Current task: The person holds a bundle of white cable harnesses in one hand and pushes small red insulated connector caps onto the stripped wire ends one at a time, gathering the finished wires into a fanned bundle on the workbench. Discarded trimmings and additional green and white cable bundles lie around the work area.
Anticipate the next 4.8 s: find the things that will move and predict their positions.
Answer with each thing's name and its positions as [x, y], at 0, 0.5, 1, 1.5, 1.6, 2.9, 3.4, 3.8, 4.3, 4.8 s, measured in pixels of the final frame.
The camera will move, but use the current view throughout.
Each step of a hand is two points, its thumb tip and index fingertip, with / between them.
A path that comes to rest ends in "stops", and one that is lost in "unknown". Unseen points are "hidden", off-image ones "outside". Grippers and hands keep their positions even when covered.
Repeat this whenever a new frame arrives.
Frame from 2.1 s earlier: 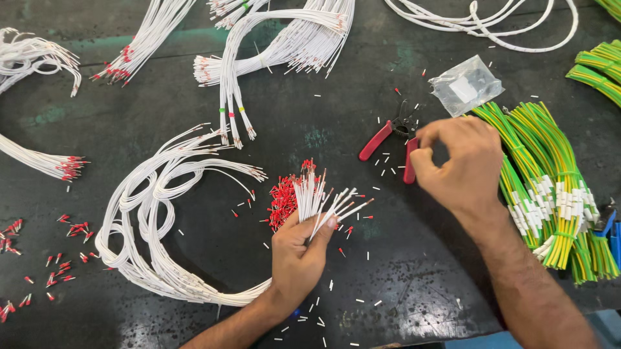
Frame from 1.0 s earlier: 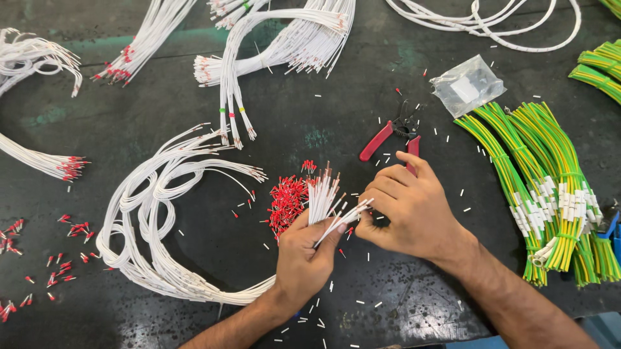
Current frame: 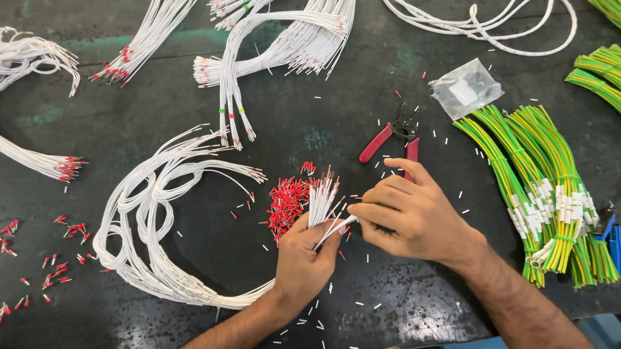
left hand: [340, 230]/[344, 222] [348, 238]/[350, 226] [326, 221]/[333, 229] [334, 240]/[342, 216] [333, 240]/[344, 219] [323, 235]/[307, 196] [328, 239]/[316, 221] [323, 236]/[336, 241] [303, 213]/[333, 224] [319, 225]/[333, 224]
right hand: [362, 221]/[354, 211] [370, 220]/[373, 212] [386, 185]/[386, 171] [356, 227]/[345, 214] [361, 223]/[350, 210] [351, 236]/[350, 213] [332, 236]/[326, 231] [333, 223]/[336, 231] [334, 231]/[339, 217] [335, 228]/[340, 215]

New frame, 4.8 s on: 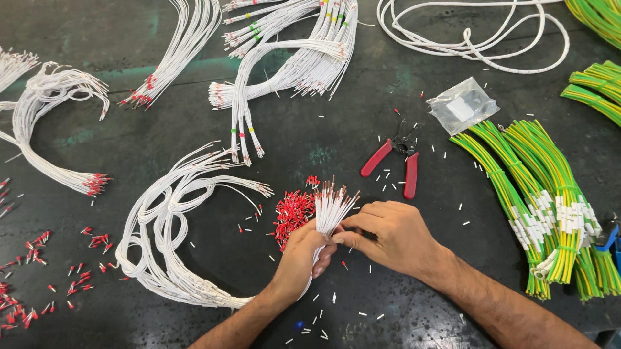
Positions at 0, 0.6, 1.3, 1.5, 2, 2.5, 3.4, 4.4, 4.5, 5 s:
left hand: [324, 238]/[338, 237] [322, 233]/[346, 233] [331, 229]/[333, 232] [333, 231]/[336, 234] [326, 226]/[329, 232] [316, 225]/[334, 226] [318, 219]/[329, 217] [331, 239]/[335, 229] stops
right hand: [339, 240]/[344, 227] [348, 228]/[352, 188] [362, 221]/[366, 213] [365, 221]/[366, 213] [377, 196]/[378, 178] [363, 250]/[355, 235] [363, 208]/[354, 191] [374, 194]/[368, 188] stops

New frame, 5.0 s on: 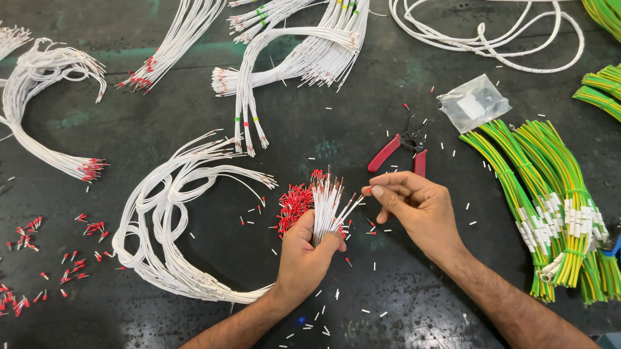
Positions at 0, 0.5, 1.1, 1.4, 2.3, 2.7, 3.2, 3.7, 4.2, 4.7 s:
red connector cap: [368, 191] [369, 191] [355, 195] [359, 196] [355, 197] [357, 194] hidden hidden hidden hidden
left hand: [335, 235]/[338, 225] [334, 235]/[338, 224] [326, 229]/[328, 217] [327, 229]/[333, 220] [329, 227]/[331, 221] [331, 230]/[333, 227] stops
right hand: [379, 190]/[372, 183] [378, 190]/[373, 182] [365, 206]/[361, 208] [356, 240]/[348, 222] [376, 230]/[381, 224] [371, 217]/[371, 196] [373, 204]/[367, 195] [376, 202]/[369, 193] [376, 203]/[370, 194] [368, 212]/[363, 203]

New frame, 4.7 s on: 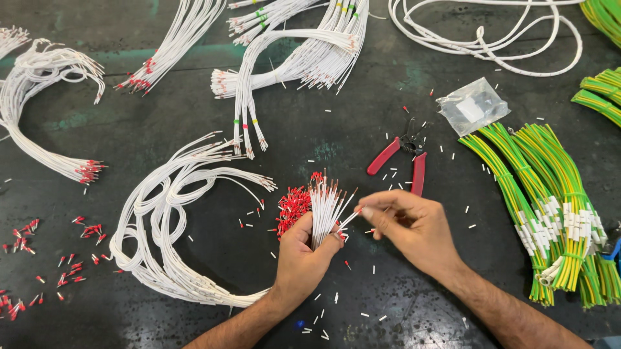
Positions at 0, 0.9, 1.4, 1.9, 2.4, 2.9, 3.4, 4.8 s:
left hand: [335, 236]/[337, 230] [321, 238]/[334, 243] [316, 216]/[342, 219] [333, 227]/[348, 222] [337, 250]/[349, 238] [330, 216]/[337, 212] [334, 234]/[337, 217] [339, 231]/[339, 221]
right hand: [368, 215]/[363, 206] [358, 237]/[357, 223] [361, 217]/[360, 208] [348, 230]/[346, 221] [351, 225]/[350, 218] [362, 205]/[358, 192] [367, 196]/[361, 189] [397, 185]/[392, 176]

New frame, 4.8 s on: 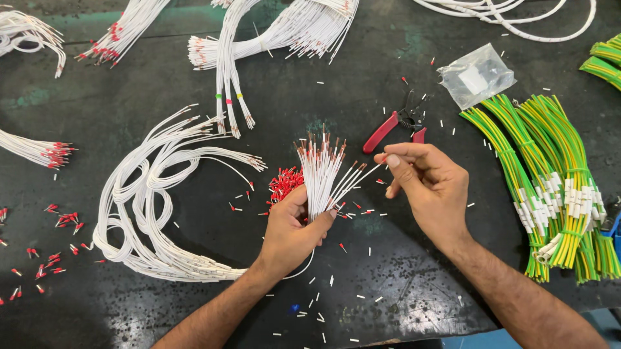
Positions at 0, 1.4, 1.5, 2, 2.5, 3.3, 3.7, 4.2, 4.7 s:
red connector cap: [384, 160] [346, 146] [349, 146] [355, 149] [353, 147] hidden hidden hidden hidden
right hand: [394, 163]/[389, 153] [378, 176]/[374, 160] [384, 168]/[379, 152] [394, 163]/[386, 148] [385, 172]/[376, 159] [359, 205]/[364, 201] [386, 176]/[380, 160] [392, 172]/[385, 160] [391, 174]/[384, 161]

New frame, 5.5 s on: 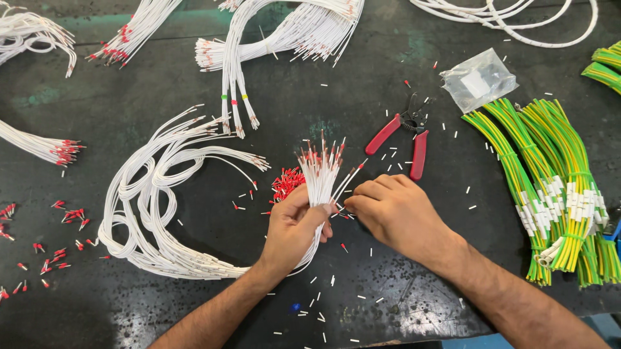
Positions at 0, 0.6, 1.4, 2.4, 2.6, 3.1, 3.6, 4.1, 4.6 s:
left hand: [326, 208]/[333, 207] [327, 209]/[334, 187] [323, 212]/[332, 198] [326, 212]/[333, 201] [326, 215]/[333, 206] [323, 223]/[331, 216] [325, 216]/[329, 219] [323, 211]/[331, 217] [329, 211]/[332, 201]
right hand: [358, 216]/[350, 207] [349, 218]/[346, 208] [346, 220]/[341, 207] [349, 200]/[346, 189] [351, 202]/[347, 192] [349, 210]/[347, 200] [351, 207]/[348, 196] [353, 204]/[350, 192] [358, 201]/[356, 188]

